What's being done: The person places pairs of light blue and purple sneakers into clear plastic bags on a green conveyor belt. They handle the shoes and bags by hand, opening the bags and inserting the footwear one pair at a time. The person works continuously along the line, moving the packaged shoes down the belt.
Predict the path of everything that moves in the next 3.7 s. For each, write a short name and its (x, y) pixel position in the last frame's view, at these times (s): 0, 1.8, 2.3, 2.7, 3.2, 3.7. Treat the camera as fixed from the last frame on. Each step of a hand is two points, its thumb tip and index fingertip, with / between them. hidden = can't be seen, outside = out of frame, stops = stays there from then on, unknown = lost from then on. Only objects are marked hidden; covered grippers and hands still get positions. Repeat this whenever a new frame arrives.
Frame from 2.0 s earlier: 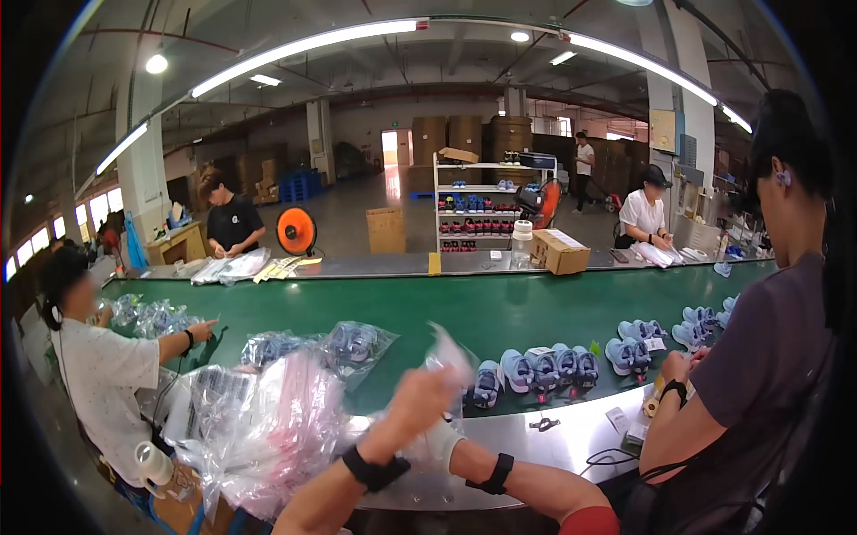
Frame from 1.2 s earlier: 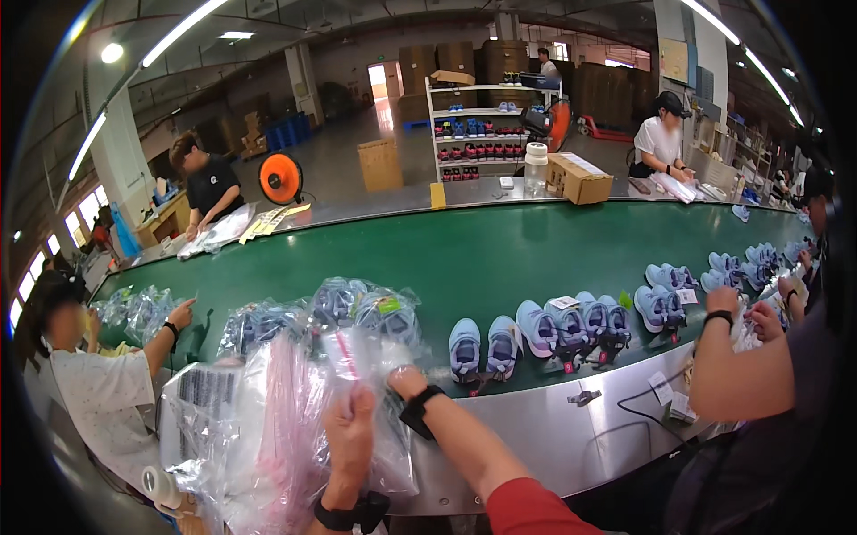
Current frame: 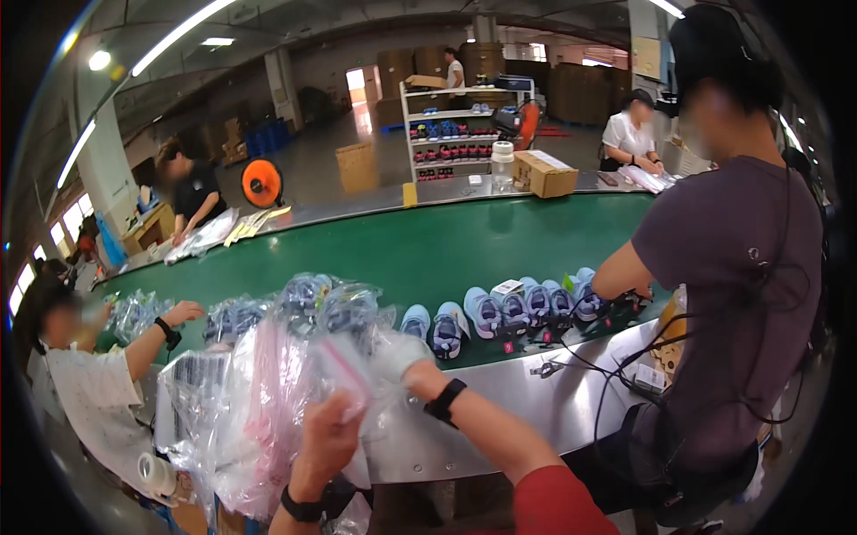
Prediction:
bunch of clear plastic bags: (343, 377) (414, 320) (366, 333) (343, 346) (320, 340) (292, 343)
pair of blue and purple sneakers: (433, 329) (384, 396) (378, 295) (329, 308) stops
clear plastic bag: (379, 401) (381, 393) (376, 295) (330, 306) stops
clear plastic bag: hidden hidden hidden (383, 400) (395, 375) (365, 378)
left hand: (351, 405)/(349, 410) (428, 348)/(429, 347) (383, 363)/(377, 365) (348, 352)/(355, 351) (337, 340)/(340, 339) (293, 337)/(294, 343)
right hand: (367, 375)/(372, 364) (386, 426)/(380, 412) (367, 302)/(370, 296) (383, 357)/(382, 356) (438, 347)/(445, 333) (441, 301)/(438, 296)

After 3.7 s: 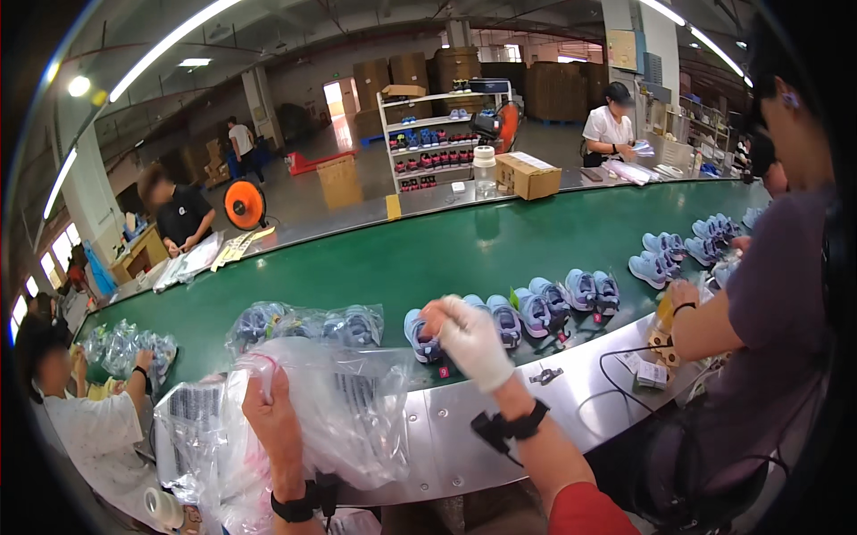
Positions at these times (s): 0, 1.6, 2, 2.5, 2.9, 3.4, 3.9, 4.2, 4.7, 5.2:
bunch of clear plastic bags: (279, 374) (391, 364) (388, 343) (350, 350) (336, 377) (332, 380) (371, 364) (379, 362) (468, 361) (466, 331)
pair of blue and purple sneakers: (431, 333) (368, 366) (398, 310) (400, 297) stops
pair of blue and purple sneakers: (495, 320) (495, 320) (495, 320) (495, 320) (495, 320) (495, 320) (468, 316) (497, 287) (482, 404) (474, 433)
clear plastic bag: (351, 412) (371, 370) (398, 304) (399, 298) stops
clear plastic bag: hidden hidden hidden (400, 393) (451, 416) (441, 422) (477, 370) (488, 382) (505, 418) (492, 431)
left hand: (278, 369)/(281, 374) (413, 418)/(413, 413) (407, 379)/(402, 378) (354, 356)/(358, 353) (326, 372)/(334, 373) (338, 378)/(336, 399) (374, 375)/(376, 388) (389, 362)/(391, 367) (500, 372)/(496, 373) (460, 364)/(460, 358)
right hand: (429, 324)/(425, 318) (396, 392)/(391, 378) (368, 326)/(372, 315) (411, 358)/(407, 364) (469, 363)/(479, 358) (401, 427)/(397, 417) (445, 352)/(458, 339) (509, 299)/(498, 301) (471, 420)/(474, 404) (451, 425)/(436, 408)

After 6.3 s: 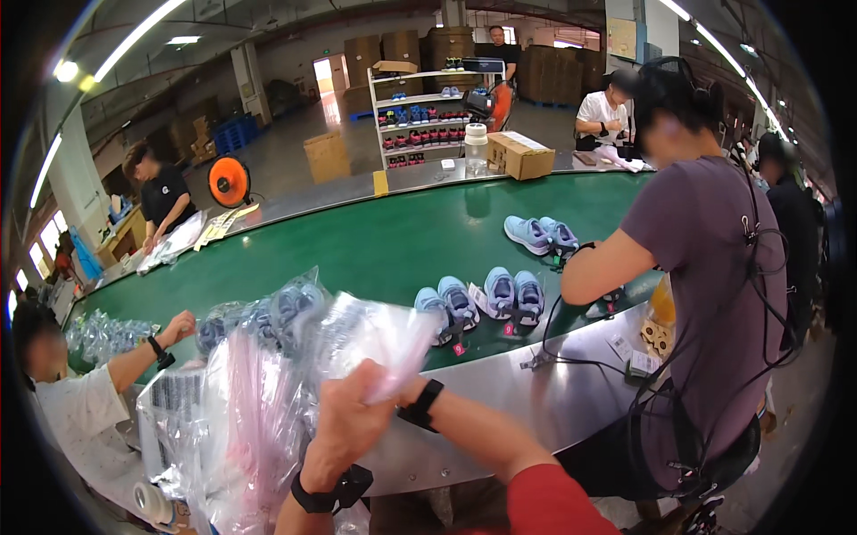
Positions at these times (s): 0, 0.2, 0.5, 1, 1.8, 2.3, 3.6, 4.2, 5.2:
bunch of clear plastic bags: (378, 345) (338, 315) (309, 343) (289, 362) (273, 353) (289, 351) (409, 350) (372, 349) (319, 342)
pair of blue and purple sneakers: (359, 358) (362, 289) (291, 297) stops
pair of blue and purple sneakers: (446, 308) (446, 308) (446, 308) (446, 308) (446, 308) (421, 304) (382, 363) (351, 290) (351, 290)
clear plastic bag: (356, 361) (360, 286) (291, 294) stops
clear plastic bag: hidden hidden (359, 407) (377, 417) (360, 397) (377, 403) (383, 373) (357, 287) (357, 287)
clear plastic bag: hidden hidden hidden hidden hidden hidden hidden (399, 440) (408, 380)
left hand: (389, 382)/(378, 377) (346, 345)/(341, 340) (305, 349)/(312, 344) (291, 357)/(301, 357) (282, 356)/(286, 365) (308, 364)/(310, 374) (448, 417)/(444, 409) (373, 359)/(378, 355) (311, 356)/(315, 365)
right hand: (341, 349)/(335, 338) (329, 301)/(327, 291) (375, 344)/(375, 346) (445, 355)/(452, 342) (432, 323)/(430, 309) (413, 324)/(422, 313) (377, 357)/(384, 335) (396, 394)/(396, 397) (442, 306)/(441, 306)

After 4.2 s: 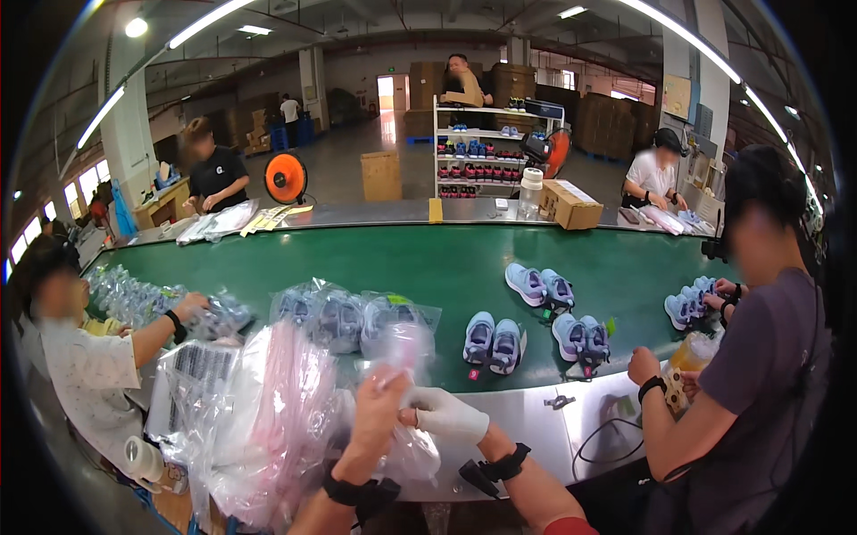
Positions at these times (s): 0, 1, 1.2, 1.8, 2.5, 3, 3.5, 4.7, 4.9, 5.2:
bunch of clear plastic bags: (399, 364) (355, 349) (383, 350) (392, 345) (477, 386) (440, 339) (446, 353) (429, 333) (416, 341) (444, 339)
pair of blue and purple sneakers: (491, 342) (491, 342) (485, 332) (545, 335) (428, 400) (429, 307) stops
pair of blue and purple sneakers: (580, 338) (580, 338) (580, 338) (580, 338) (580, 338) (580, 338) (580, 338) (539, 337) (532, 337) (556, 357)
clear plastic bag: (406, 441) (429, 392) (451, 388) (455, 419) (433, 401) (434, 304) (447, 295) stops
clear plastic bag: hidden hidden hidden hidden hidden hidden (437, 441) (477, 396) (471, 404) (469, 426)
left hand: (398, 372)/(402, 370) (346, 359)/(348, 367) (377, 374)/(377, 383) (396, 357)/(398, 368) (460, 411)/(463, 407) (438, 375)/(434, 371) (417, 361)/(423, 362) (424, 360)/(424, 363) (413, 362)/(412, 364) (436, 351)/(437, 357)
right hand: (409, 406)/(408, 409) (466, 340)/(465, 339) (454, 351)/(471, 344) (588, 334)/(555, 325) (429, 412)/(427, 392) (418, 314)/(416, 311) (452, 412)/(442, 413) (518, 360)/(537, 351) (525, 344)/(536, 342) (604, 359)/(582, 340)

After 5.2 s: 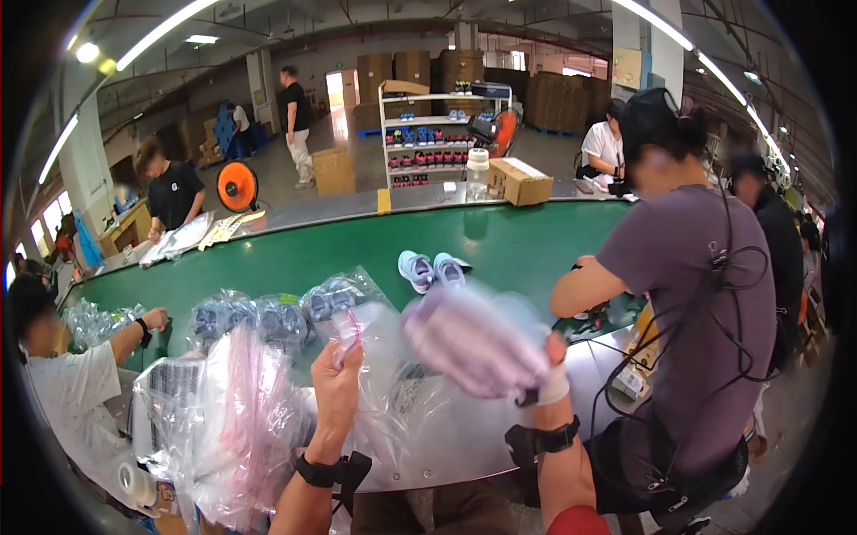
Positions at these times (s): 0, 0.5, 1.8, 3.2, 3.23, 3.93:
bunch of clear plastic bags: (362, 334) (414, 347) (286, 347) (318, 362) (317, 363) (375, 338)
pair of blue and purple sneakers: (475, 341) (390, 396) (455, 299) stops
pair of blue and purple sneakers: (431, 270) (431, 270) (431, 270) (396, 272) (393, 274) (402, 389)
clear plastic bag: (402, 415) (391, 387) (453, 311) stops
clear plastic bag: hidden hidden (351, 390) (383, 400) (384, 400) (367, 400)
left hand: (354, 346)/(357, 351) (439, 381)/(445, 373) (294, 368)/(300, 369) (314, 387)/(309, 382) (314, 387)/(309, 382) (385, 368)/(380, 369)
right hand: (523, 340)/(501, 322) (390, 423)/(384, 410) (406, 377)/(408, 384) (381, 289)/(392, 282) (381, 285)/(392, 280) (402, 403)/(414, 388)

